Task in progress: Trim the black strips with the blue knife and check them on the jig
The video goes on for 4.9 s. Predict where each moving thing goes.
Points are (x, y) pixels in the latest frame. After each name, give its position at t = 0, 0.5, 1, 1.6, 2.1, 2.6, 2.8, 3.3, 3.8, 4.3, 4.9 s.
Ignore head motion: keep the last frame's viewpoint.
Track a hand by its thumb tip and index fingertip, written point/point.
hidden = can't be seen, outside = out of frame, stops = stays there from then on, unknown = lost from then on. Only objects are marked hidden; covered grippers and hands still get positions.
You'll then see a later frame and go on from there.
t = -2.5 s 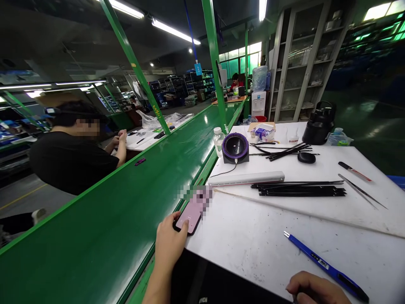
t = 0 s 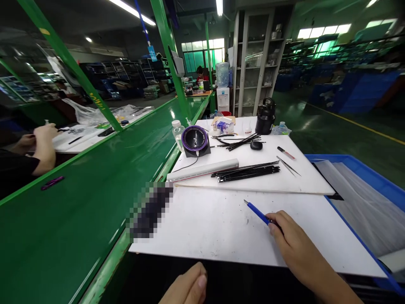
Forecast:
blue utility knife: (265, 219) (254, 269) (258, 272) (239, 273) (238, 274) (255, 283) (254, 281) (244, 275) (256, 281) (240, 273) (253, 287)
thin black strip: hidden (217, 267) (221, 266) (226, 262) stops
left hand: (204, 268)/(201, 288) (218, 263)/(220, 290) (225, 259)/(230, 278) (227, 255)/(230, 275) (229, 254)/(230, 274) (229, 257)/(230, 277) (228, 256)/(230, 278) (227, 256)/(227, 280) (228, 255)/(225, 284) (227, 254)/(224, 281) (228, 254)/(226, 279)
right hand: (270, 225)/(263, 223) (257, 281)/(247, 289) (263, 279)/(258, 295) (262, 298)/(236, 260) (262, 300)/(235, 258) (264, 303)/(236, 259) (264, 303)/(236, 257) (265, 300)/(237, 256) outside/(236, 256) (264, 295)/(239, 255) outside/(235, 259)

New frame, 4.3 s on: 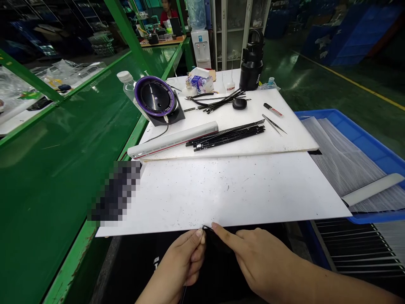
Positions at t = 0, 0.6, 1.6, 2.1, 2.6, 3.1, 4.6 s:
blue utility knife: (218, 237) (231, 244) (219, 238) (218, 237) (219, 238) (231, 243) (223, 237)
thin black strip: (204, 234) (203, 233) (203, 234) (203, 233) (204, 234) (203, 233) (198, 250)
left hand: (201, 227)/(198, 252) (202, 227)/(202, 249) (201, 229)/(197, 251) (201, 229)/(197, 252) (201, 229)/(196, 253) (202, 227)/(203, 246) (200, 233)/(210, 249)
right hand: (239, 255)/(214, 226) (241, 265)/(212, 228) (240, 256)/(214, 228) (238, 257)/(213, 227) (242, 259)/(213, 227) (243, 268)/(212, 229) (243, 259)/(218, 226)

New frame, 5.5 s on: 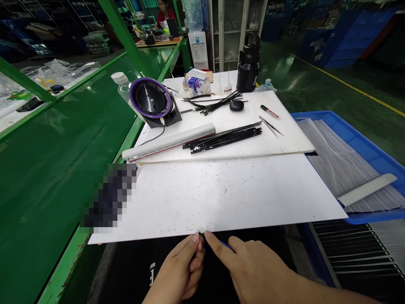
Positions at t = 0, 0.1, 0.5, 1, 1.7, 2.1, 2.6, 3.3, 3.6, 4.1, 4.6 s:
blue utility knife: (226, 246) (226, 246) (227, 246) (226, 247) (226, 247) (227, 247) (226, 247) (218, 244) stops
right hand: (233, 272)/(207, 233) (229, 276)/(206, 233) (234, 275)/(208, 234) (232, 278)/(208, 234) (235, 281)/(207, 234) (238, 274)/(208, 232) (238, 278)/(209, 233) (235, 264)/(208, 232) stops

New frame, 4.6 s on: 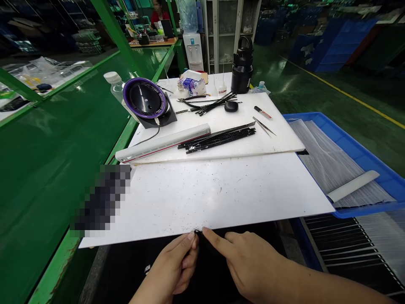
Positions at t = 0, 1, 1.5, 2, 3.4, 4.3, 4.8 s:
blue utility knife: (213, 240) (214, 242) (214, 242) (214, 242) (222, 242) (222, 242) (216, 241)

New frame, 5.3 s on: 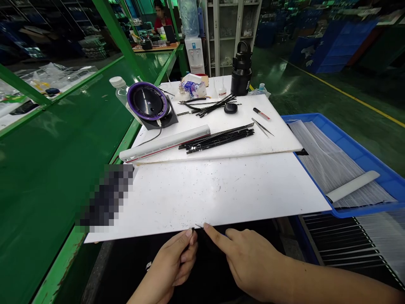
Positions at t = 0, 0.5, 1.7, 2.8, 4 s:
right hand: (232, 256)/(206, 227) (230, 261)/(202, 228) (231, 261)/(202, 227) (223, 254)/(202, 227) (224, 255)/(200, 225)

